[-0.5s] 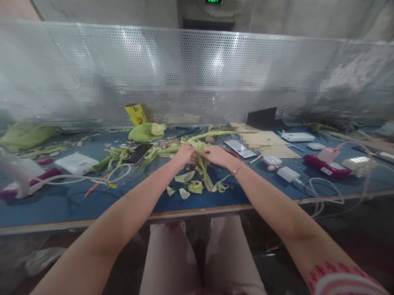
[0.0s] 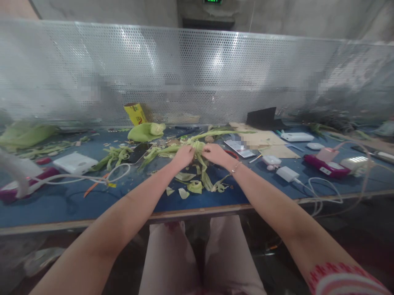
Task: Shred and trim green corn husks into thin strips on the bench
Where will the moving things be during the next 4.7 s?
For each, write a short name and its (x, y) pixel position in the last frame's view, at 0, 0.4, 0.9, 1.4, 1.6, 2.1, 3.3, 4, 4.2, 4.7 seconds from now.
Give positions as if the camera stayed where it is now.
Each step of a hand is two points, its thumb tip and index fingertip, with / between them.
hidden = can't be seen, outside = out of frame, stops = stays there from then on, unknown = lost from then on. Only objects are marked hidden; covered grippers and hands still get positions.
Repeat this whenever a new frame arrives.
left hand: (195, 149)/(193, 158) (192, 148)/(190, 156) (189, 155)/(188, 160) (192, 146)/(188, 151) (196, 147)/(193, 148) (198, 149)/(197, 152) stops
right hand: (204, 153)/(206, 158) (208, 153)/(210, 159) (209, 157)/(209, 162) (203, 150)/(205, 156) (202, 149)/(200, 152) (202, 148)/(198, 150) (202, 151)/(202, 153) (203, 150)/(203, 154) (203, 151)/(205, 157) (199, 153)/(201, 153)

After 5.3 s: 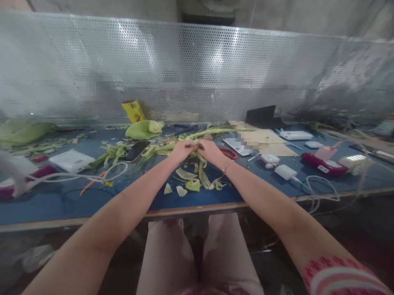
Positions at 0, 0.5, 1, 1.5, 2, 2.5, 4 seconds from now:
left hand: (199, 147)/(197, 150) (199, 146)/(198, 149) (197, 145)/(197, 146) (190, 144)/(190, 147) (189, 149)/(189, 153) (190, 146)/(189, 153) (196, 156)/(188, 161)
right hand: (198, 149)/(196, 149) (199, 149)/(196, 151) (199, 144)/(198, 145) (207, 146)/(200, 143) (203, 150)/(203, 153) (198, 152)/(202, 158) (202, 146)/(204, 152)

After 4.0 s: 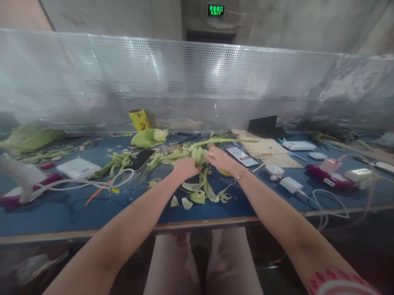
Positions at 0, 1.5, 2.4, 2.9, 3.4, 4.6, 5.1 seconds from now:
pale green corn husk bunch: (198, 156) (183, 142) (184, 142) (181, 138) (190, 137) (207, 141) (202, 143)
scissors with red and yellow handles: (223, 170) (219, 150) (212, 148) (224, 127) (243, 139) hidden hidden
left hand: (201, 166)/(192, 171) (186, 149)/(183, 150) (185, 148)/(184, 149) (183, 144)/(181, 147) (185, 146)/(185, 147) (213, 157)/(204, 152) (208, 160)/(199, 153)
right hand: (206, 156)/(209, 162) (218, 151)/(223, 145) (218, 152)/(214, 150) (223, 143)/(232, 124) (240, 129)/(235, 136) unknown

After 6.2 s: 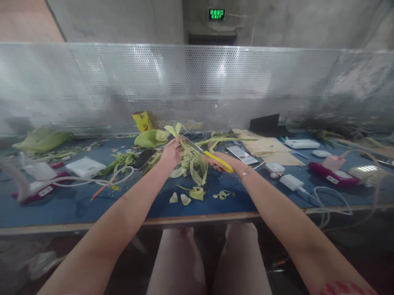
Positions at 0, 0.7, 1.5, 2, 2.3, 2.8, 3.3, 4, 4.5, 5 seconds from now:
left hand: (180, 139)/(180, 138) (183, 138)/(183, 138) (184, 138)/(182, 140) (184, 138)/(183, 140) (184, 139)/(183, 141) (183, 140)/(183, 142) (187, 144)/(184, 144) stops
right hand: (199, 158)/(209, 165) (199, 158)/(211, 165) (200, 161)/(210, 164) (199, 161)/(211, 166) (199, 162)/(214, 166) (201, 158)/(211, 159) (203, 158)/(212, 154) (203, 158)/(214, 161) stops

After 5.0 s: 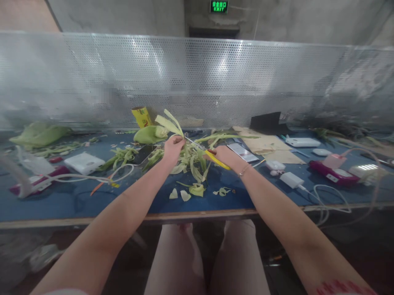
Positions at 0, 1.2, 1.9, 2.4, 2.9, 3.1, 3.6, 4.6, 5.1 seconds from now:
pale green corn husk bunch: (174, 128) (189, 133) (190, 134) (182, 130) (197, 139) (198, 143) (197, 151) (190, 145) (188, 148)
scissors with red and yellow handles: (208, 153) (216, 169) stops
left hand: (186, 140)/(183, 140) (186, 142)/(189, 141) (189, 142)/(188, 143) (188, 134)/(183, 147) (199, 144)/(192, 151) (202, 147)/(199, 151) (199, 139)/(202, 144) (186, 134)/(186, 139) unknown

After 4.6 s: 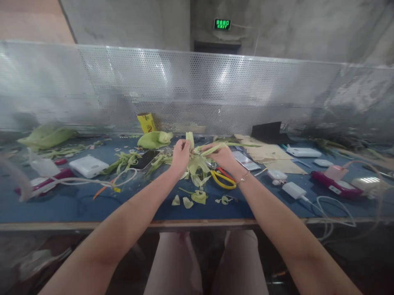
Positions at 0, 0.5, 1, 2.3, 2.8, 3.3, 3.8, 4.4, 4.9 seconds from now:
pale green corn husk bunch: (194, 152) (192, 154) (190, 152) (194, 149) (198, 141) (195, 146) (203, 139) (205, 141) (208, 142)
right hand: (202, 154)/(202, 152) (216, 144)/(216, 143) (222, 137)/(222, 136) (205, 152)/(202, 154) (200, 151)/(203, 154) (204, 153)/(202, 154) (208, 148)/(215, 157) (206, 145)/(208, 145) (215, 138)/(212, 138)

